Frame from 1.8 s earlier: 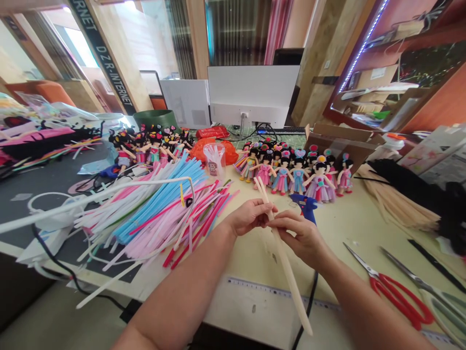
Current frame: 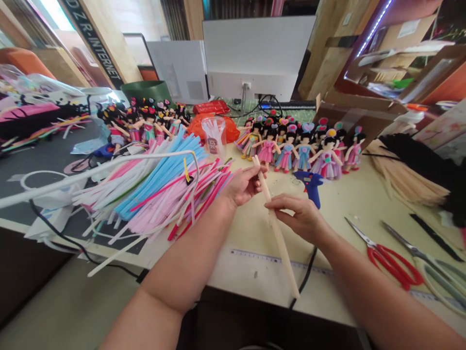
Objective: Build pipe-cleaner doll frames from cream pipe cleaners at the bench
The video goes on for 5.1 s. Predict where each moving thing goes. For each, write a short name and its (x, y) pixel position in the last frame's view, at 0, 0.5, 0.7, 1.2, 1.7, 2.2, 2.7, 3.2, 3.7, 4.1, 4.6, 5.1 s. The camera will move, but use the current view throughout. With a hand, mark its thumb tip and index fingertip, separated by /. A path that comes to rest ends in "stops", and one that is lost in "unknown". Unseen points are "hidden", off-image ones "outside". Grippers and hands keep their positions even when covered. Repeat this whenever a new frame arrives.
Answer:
bunch of cream pipe cleaners: (275, 226) (275, 222) (274, 225) (270, 211) (268, 179) (267, 180) stops
right hand: (274, 210)/(264, 210) (273, 211)/(264, 214) (273, 213)/(264, 216) (270, 211)/(267, 213) (271, 198)/(274, 206) (270, 201)/(275, 208) (269, 204)/(275, 210) (270, 205)/(277, 211) (270, 204)/(277, 211) (269, 203)/(276, 210) (272, 193)/(269, 202) (268, 202)/(270, 209)

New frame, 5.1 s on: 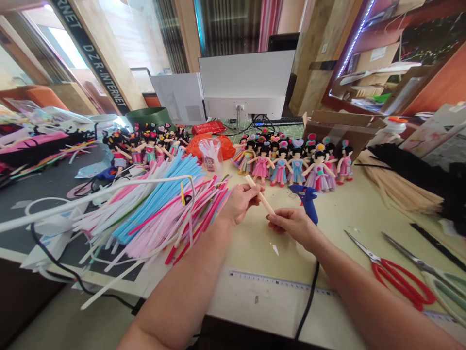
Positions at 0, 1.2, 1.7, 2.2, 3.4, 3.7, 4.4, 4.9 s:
bunch of cream pipe cleaners: (263, 199) (260, 196) (261, 195) (261, 195) (269, 218) (270, 218) (258, 194) (224, 196)
left hand: (263, 186)/(263, 191) (259, 183)/(259, 188) (258, 183)/(260, 187) (258, 183)/(260, 186) (273, 218)/(274, 223) (273, 218)/(273, 222) (262, 194)/(260, 201) (224, 177)/(225, 180)
right hand: (265, 218)/(268, 225) (268, 217)/(272, 225) (272, 215)/(274, 223) (272, 216)/(275, 223) (274, 221)/(285, 233) (272, 221)/(286, 233) (274, 215)/(281, 228) (243, 186)/(238, 180)

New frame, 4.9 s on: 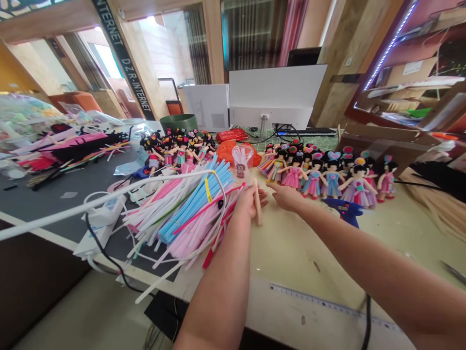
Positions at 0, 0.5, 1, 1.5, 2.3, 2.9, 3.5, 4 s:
bunch of cream pipe cleaners: (257, 202) (253, 199) (254, 200) (255, 200) (255, 200) (259, 201) (277, 210) (281, 215)
left hand: (258, 183)/(259, 186) (253, 183)/(253, 185) (253, 183)/(253, 184) (255, 183)/(255, 185) (255, 184)/(256, 185) (263, 182)/(264, 186) (282, 191)/(282, 194) (287, 197)/(289, 201)
right hand: (273, 194)/(266, 187) (266, 191)/(261, 184) (292, 221)/(280, 213) (310, 241)/(295, 236) (311, 242)/(313, 245) (302, 234)/(298, 236) (363, 255)/(372, 261) (430, 114)/(433, 112)

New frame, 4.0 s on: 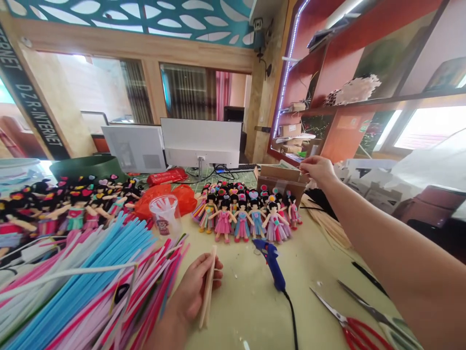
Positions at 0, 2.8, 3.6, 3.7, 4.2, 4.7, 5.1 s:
bunch of cream pipe cleaners: (208, 287) (222, 285) (238, 308) (238, 310) (236, 301) (243, 306) (240, 304)
left hand: (215, 257)/(216, 263) (228, 259)/(228, 264) (254, 279)/(245, 283) (252, 277)/(245, 283) (245, 269)/(243, 278) (247, 280)/(237, 270) (244, 279)/(238, 271)
right hand: (299, 166)/(300, 165) (256, 251)/(249, 243) (245, 269)/(245, 270) (244, 269)/(245, 272) (242, 270)/(239, 265) (241, 269)/(242, 272) (241, 271)/(244, 273)

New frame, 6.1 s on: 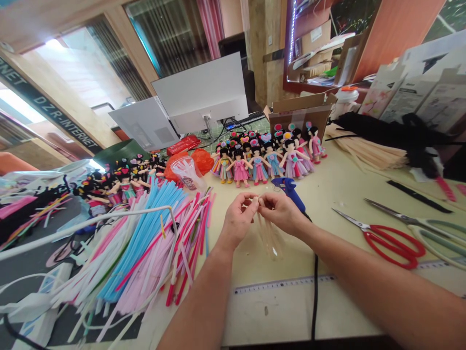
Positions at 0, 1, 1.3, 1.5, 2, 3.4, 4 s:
left hand: (258, 203)/(257, 200) (251, 196)/(247, 200) (255, 196)/(248, 202) (258, 199)/(249, 203) (262, 206)/(254, 201) (257, 204)/(256, 203) (263, 209)/(253, 198)

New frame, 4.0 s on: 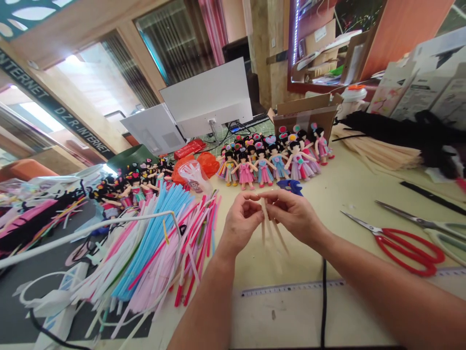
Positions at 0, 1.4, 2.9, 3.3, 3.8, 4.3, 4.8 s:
bunch of cream pipe cleaners: (267, 224) (268, 225) (279, 219) (278, 219) (283, 222) (293, 228) (294, 228)
left hand: (269, 211)/(258, 200) (261, 207)/(260, 195) (266, 193)/(265, 193) (264, 196)/(263, 198) (258, 199)/(256, 202) (263, 198)/(260, 200) (267, 197)/(263, 200)
right hand: (263, 207)/(256, 199) (261, 202)/(263, 202) (267, 198)/(264, 190) (267, 197)/(262, 190) (266, 195)/(262, 194) (264, 204)/(265, 205) (264, 200)/(268, 206)

